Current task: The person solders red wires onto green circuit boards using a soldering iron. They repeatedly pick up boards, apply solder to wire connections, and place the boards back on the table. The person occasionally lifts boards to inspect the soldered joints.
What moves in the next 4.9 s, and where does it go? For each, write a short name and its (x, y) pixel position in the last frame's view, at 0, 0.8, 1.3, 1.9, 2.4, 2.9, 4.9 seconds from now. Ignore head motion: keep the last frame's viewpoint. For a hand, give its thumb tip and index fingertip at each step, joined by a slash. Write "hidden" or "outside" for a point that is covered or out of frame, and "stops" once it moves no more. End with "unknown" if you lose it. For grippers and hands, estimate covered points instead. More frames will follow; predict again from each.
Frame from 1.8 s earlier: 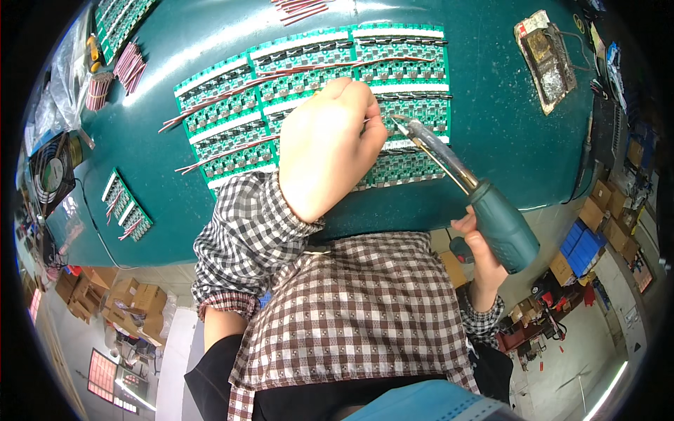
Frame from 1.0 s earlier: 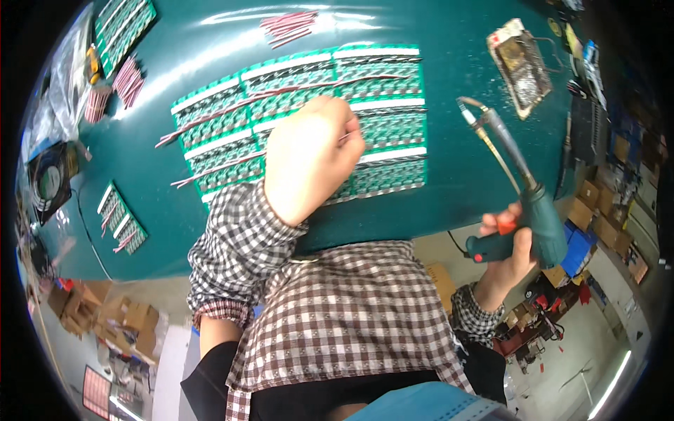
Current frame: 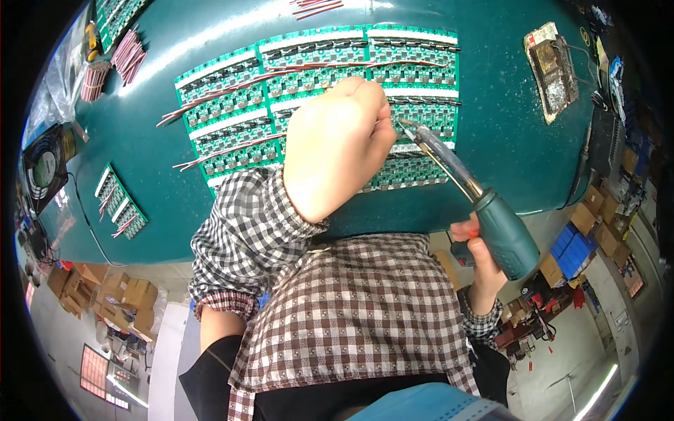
right hand: (474, 239)/(477, 208) (457, 242)/(491, 203) (454, 242)/(485, 205) (453, 239)/(480, 209) (455, 240)/(485, 206) stops

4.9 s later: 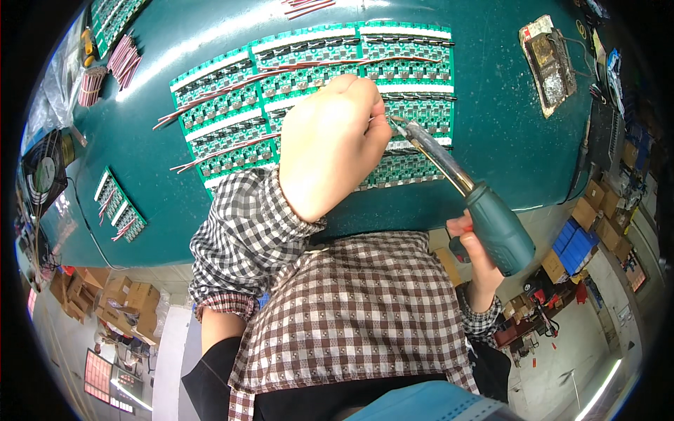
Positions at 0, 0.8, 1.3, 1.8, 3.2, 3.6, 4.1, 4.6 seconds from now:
green soldering gun: (483, 202) (499, 204) (525, 164) (531, 168) (524, 167) (528, 166) (513, 196) (497, 206)
right hand: (454, 235)/(483, 200) (479, 237)/(479, 208) (529, 192)/(498, 171) (538, 198)/(504, 172) (531, 199)/(497, 172) (535, 196)/(502, 173) (517, 229)/(482, 203) (494, 238)/(466, 209)

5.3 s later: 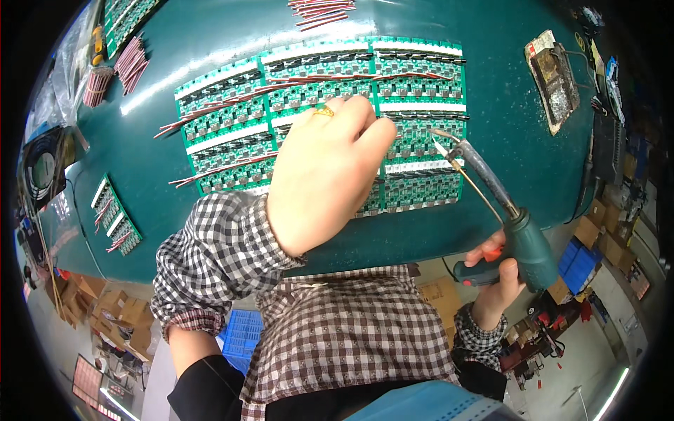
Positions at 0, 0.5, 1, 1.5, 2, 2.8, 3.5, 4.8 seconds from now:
green soldering gun: (521, 228) (509, 240) (502, 248) (530, 221) (548, 212) (551, 199) hidden (551, 196)
green circuit board panel: (423, 125) (423, 125) (423, 125) (423, 125) (419, 125) (501, 157) (504, 166) (425, 115)
left hand: (369, 146)/(378, 137) (374, 137)/(376, 134) (377, 136)/(378, 132) (377, 140)/(379, 134) (407, 65)/(398, 20) (398, 139)/(365, 61) (396, 151)/(385, 77) (427, 56)/(409, 31)
right hand: (509, 264)/(498, 231) (487, 273)/(488, 240) (470, 276)/(479, 249) (525, 252)/(511, 221) (550, 236)/(526, 213) (551, 212)/(534, 191) (547, 206)/(534, 174) (554, 216)/(532, 194)

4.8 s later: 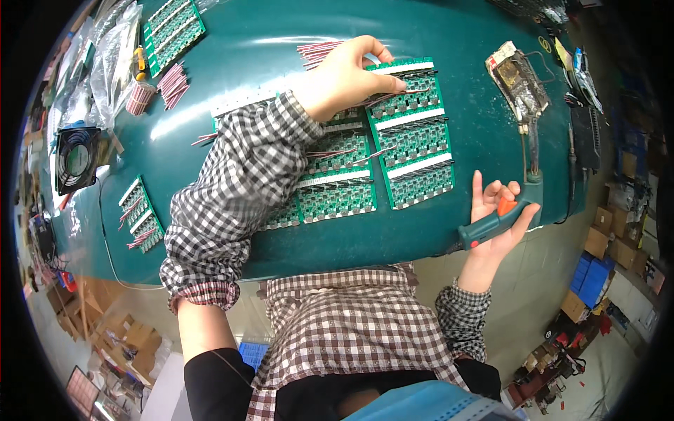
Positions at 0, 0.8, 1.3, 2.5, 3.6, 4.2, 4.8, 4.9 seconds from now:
green soldering gun: (533, 189) (513, 197) (506, 186) (483, 182) (485, 215) (481, 211) stops
green circuit board panel: (411, 136) (406, 146) (398, 143) stops
left hand: (401, 83)/(387, 65) (387, 86)/(386, 72) (375, 133)/(379, 114) (362, 159)/(361, 154) stops
right hand: (540, 208)/(515, 192) (519, 226)/(489, 208) (517, 216)/(484, 192) (493, 213)/(463, 189) (476, 245)/(469, 223) (470, 241)/(464, 223) stops

